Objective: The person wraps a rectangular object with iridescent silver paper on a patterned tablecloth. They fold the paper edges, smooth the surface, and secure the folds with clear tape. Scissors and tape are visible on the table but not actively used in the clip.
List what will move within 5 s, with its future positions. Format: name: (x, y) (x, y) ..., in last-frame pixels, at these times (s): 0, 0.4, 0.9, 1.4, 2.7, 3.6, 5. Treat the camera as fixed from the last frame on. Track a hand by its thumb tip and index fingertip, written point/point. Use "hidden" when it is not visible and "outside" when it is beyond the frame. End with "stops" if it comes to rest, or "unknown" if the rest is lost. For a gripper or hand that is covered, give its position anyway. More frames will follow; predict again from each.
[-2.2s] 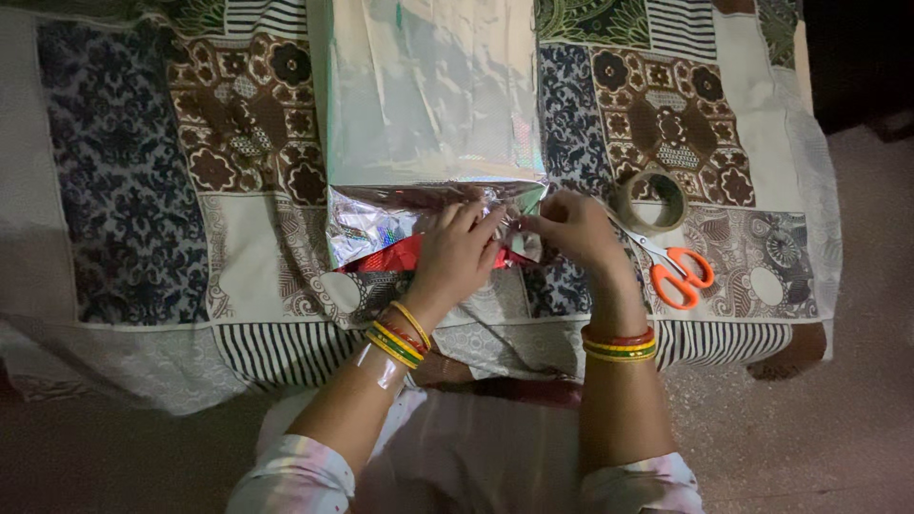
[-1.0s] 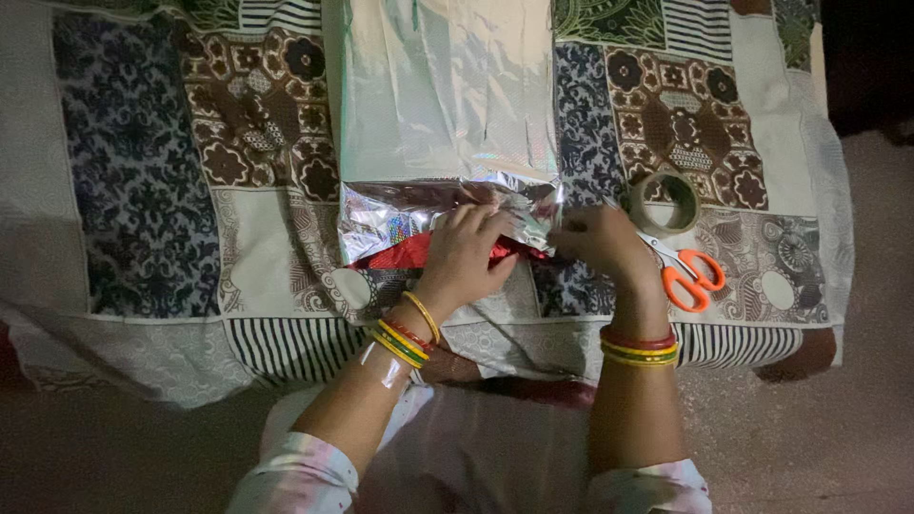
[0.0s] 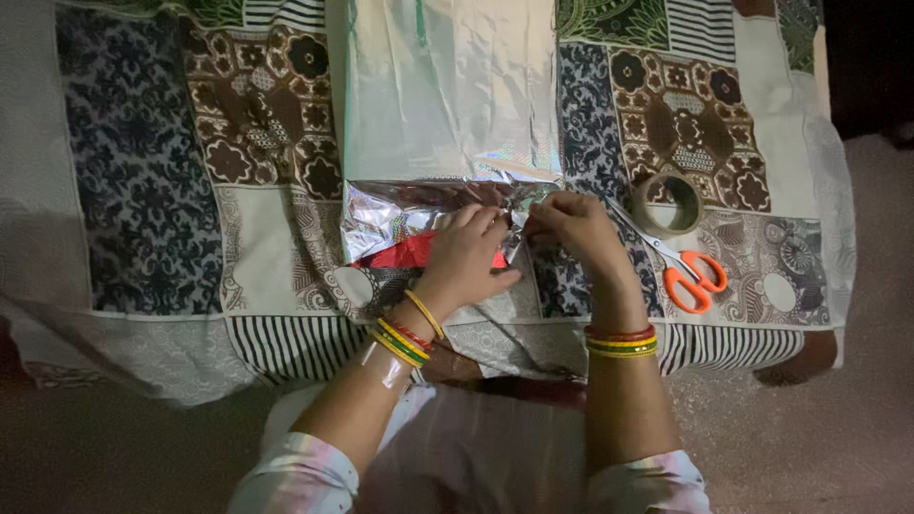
piece of clear tape: (384, 366) (367, 373) (290, 378) (314, 367) (319, 371) (308, 387) (311, 376)
left hand: (515, 277)/(502, 224) (513, 263)/(501, 214) (377, 199)/(325, 149) (399, 211)/(339, 183) (402, 217)/(351, 196) (410, 254)/(383, 253) (394, 236)/(373, 233)
right hand: (536, 206)/(533, 219) (539, 206)/(529, 209) (527, 215)/(515, 211) (509, 231)/(501, 225) (476, 234)/(461, 201) (481, 236)/(468, 207) (481, 234)/(467, 223)

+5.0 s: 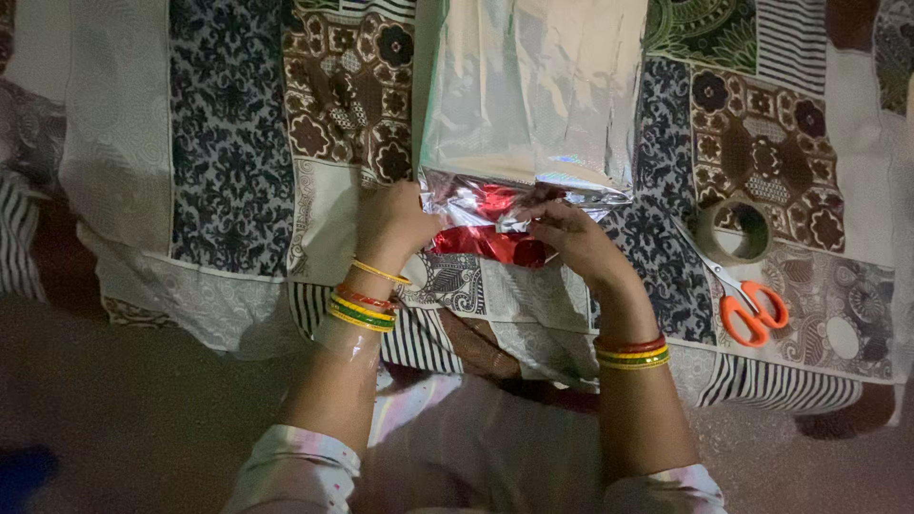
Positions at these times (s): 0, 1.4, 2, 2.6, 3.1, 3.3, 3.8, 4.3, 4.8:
piece of clear tape: (353, 344) (360, 362) (378, 347) (325, 345) (356, 340) (355, 340) (351, 340) (356, 353) (363, 342)
left hand: (449, 221)/(428, 215) (462, 192)/(440, 178) (488, 201)/(491, 190) (419, 207)/(399, 210) (456, 195)/(445, 205) (454, 192)/(445, 198) (462, 200)/(468, 190) (448, 224)/(478, 204) (466, 219)/(472, 217)
right hand: (534, 230)/(521, 218) (535, 246)/(521, 243) (529, 237)/(514, 203) (531, 235)/(516, 207) (531, 239)/(514, 206) (532, 235)/(511, 203) (543, 233)/(524, 215) (548, 262)/(531, 234) (545, 263)/(531, 235)

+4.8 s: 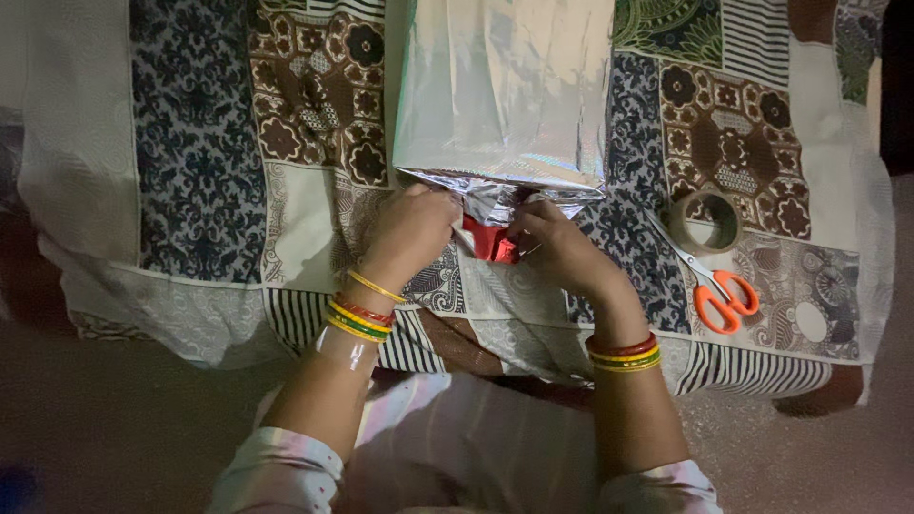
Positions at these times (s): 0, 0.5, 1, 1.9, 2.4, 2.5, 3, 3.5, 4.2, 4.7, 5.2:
box wrapped in iridescent silver paper: (504, 97) (507, 95) (502, 92) (498, 84) (502, 78) (501, 79) (503, 82) stops
left hand: (445, 223)/(451, 221) (450, 213)/(450, 205) (448, 197)/(445, 191) (458, 191)/(450, 187) (451, 186)/(446, 180) (452, 183)/(450, 178) (455, 193)/(463, 182) (462, 200)/(463, 189) (459, 201)/(461, 193) (460, 200)/(461, 196) (459, 196)/(456, 188)
right hand: (525, 263)/(510, 236) (534, 237)/(522, 217) (550, 211)/(543, 195) (549, 194)/(549, 188) (552, 192)/(558, 183) (552, 192)/(553, 189) (551, 199)/(545, 188) (536, 218)/(534, 195) (535, 211)/(532, 200) (537, 207)/(536, 196) (539, 204)/(539, 191)

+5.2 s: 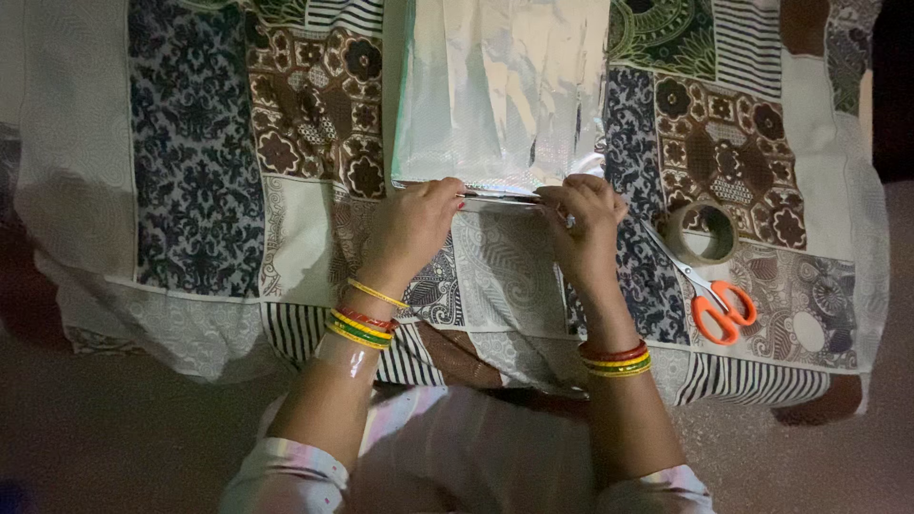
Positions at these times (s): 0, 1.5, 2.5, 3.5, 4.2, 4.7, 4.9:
piece of clear tape: (350, 360) (366, 353) (371, 355) (370, 355) (369, 354) (382, 361) (380, 355)
left hand: (461, 200)/(457, 193) (464, 188)/(462, 177) (478, 208)/(503, 198) (484, 213)/(505, 196) (491, 221)/(502, 194) (492, 213)/(501, 193) (488, 213)/(499, 194)
right hand: (541, 210)/(541, 196) (545, 198)/(550, 191) (549, 200)/(541, 191) (552, 203)/(540, 195) (419, 302)/(417, 285) (367, 355)/(351, 334) (369, 347)/(362, 335)

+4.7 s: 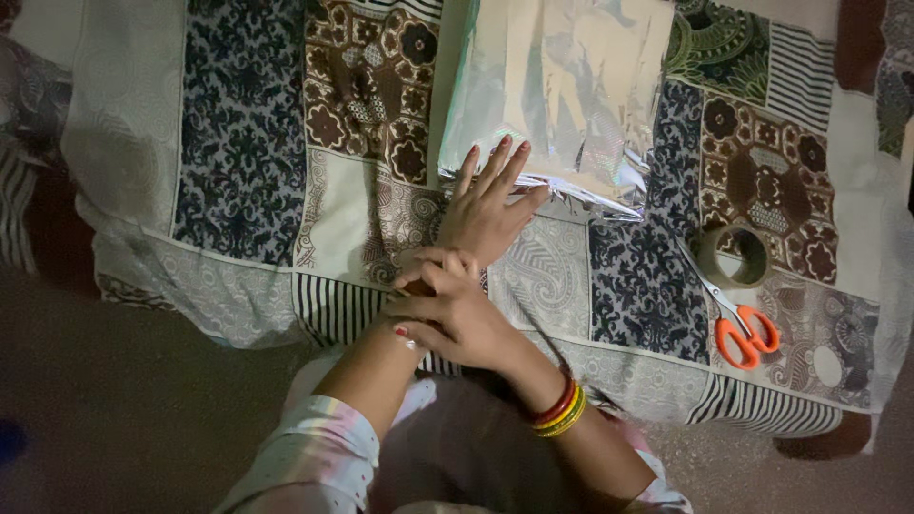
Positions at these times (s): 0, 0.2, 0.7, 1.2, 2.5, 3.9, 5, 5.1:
piece of clear tape: (410, 343) (407, 337) (417, 326) (425, 317) (564, 208) (558, 189) stops
left hand: (534, 208)/(546, 189) (529, 208)/(543, 190) (528, 208)/(545, 190) (526, 218)/(543, 192) (506, 213)/(543, 189) (517, 210)/(546, 184) stops
right hand: (403, 334)/(390, 311) (406, 326)/(400, 313) (407, 317)/(401, 305) (425, 318)/(426, 310) (577, 216)/(595, 204) (546, 208)/(572, 170) (552, 204)/(583, 169) (551, 204)/(582, 167)

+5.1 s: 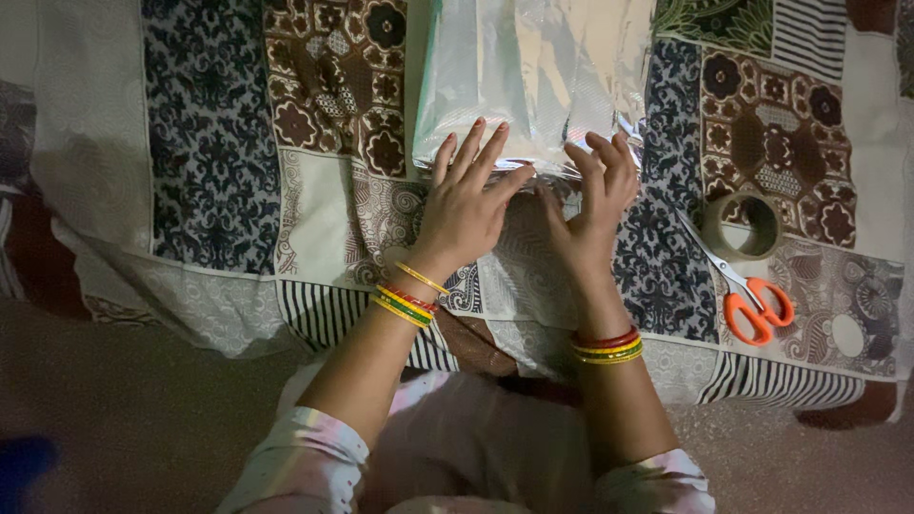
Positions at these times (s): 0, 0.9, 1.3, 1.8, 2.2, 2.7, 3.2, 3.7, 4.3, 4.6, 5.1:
box wrapped in iridescent silver paper: (533, 77) (535, 77) (535, 75) (535, 73) (533, 77) (536, 73) (537, 66) (541, 71) (596, 42) (641, 6) outside
left hand: (503, 198)/(532, 167) (506, 199)/(533, 168) (507, 199)/(532, 169) (508, 199)/(531, 158) (494, 171)/(489, 123) (447, 142)/(408, 115) (449, 142)/(388, 117) (443, 144)/(418, 117) (448, 148)/(433, 106) (420, 124)/(417, 89) (401, 130)/(411, 97)
right hand: (541, 188)/(571, 147) (540, 196)/(567, 142) (543, 192)/(573, 140) (538, 193)/(578, 140) (544, 191)/(562, 154) (540, 186)/(563, 147) (558, 187)/(612, 137) (650, 168)/(623, 168) (663, 188)/(684, 149) (670, 202)/(761, 137) (681, 209)/(758, 151)

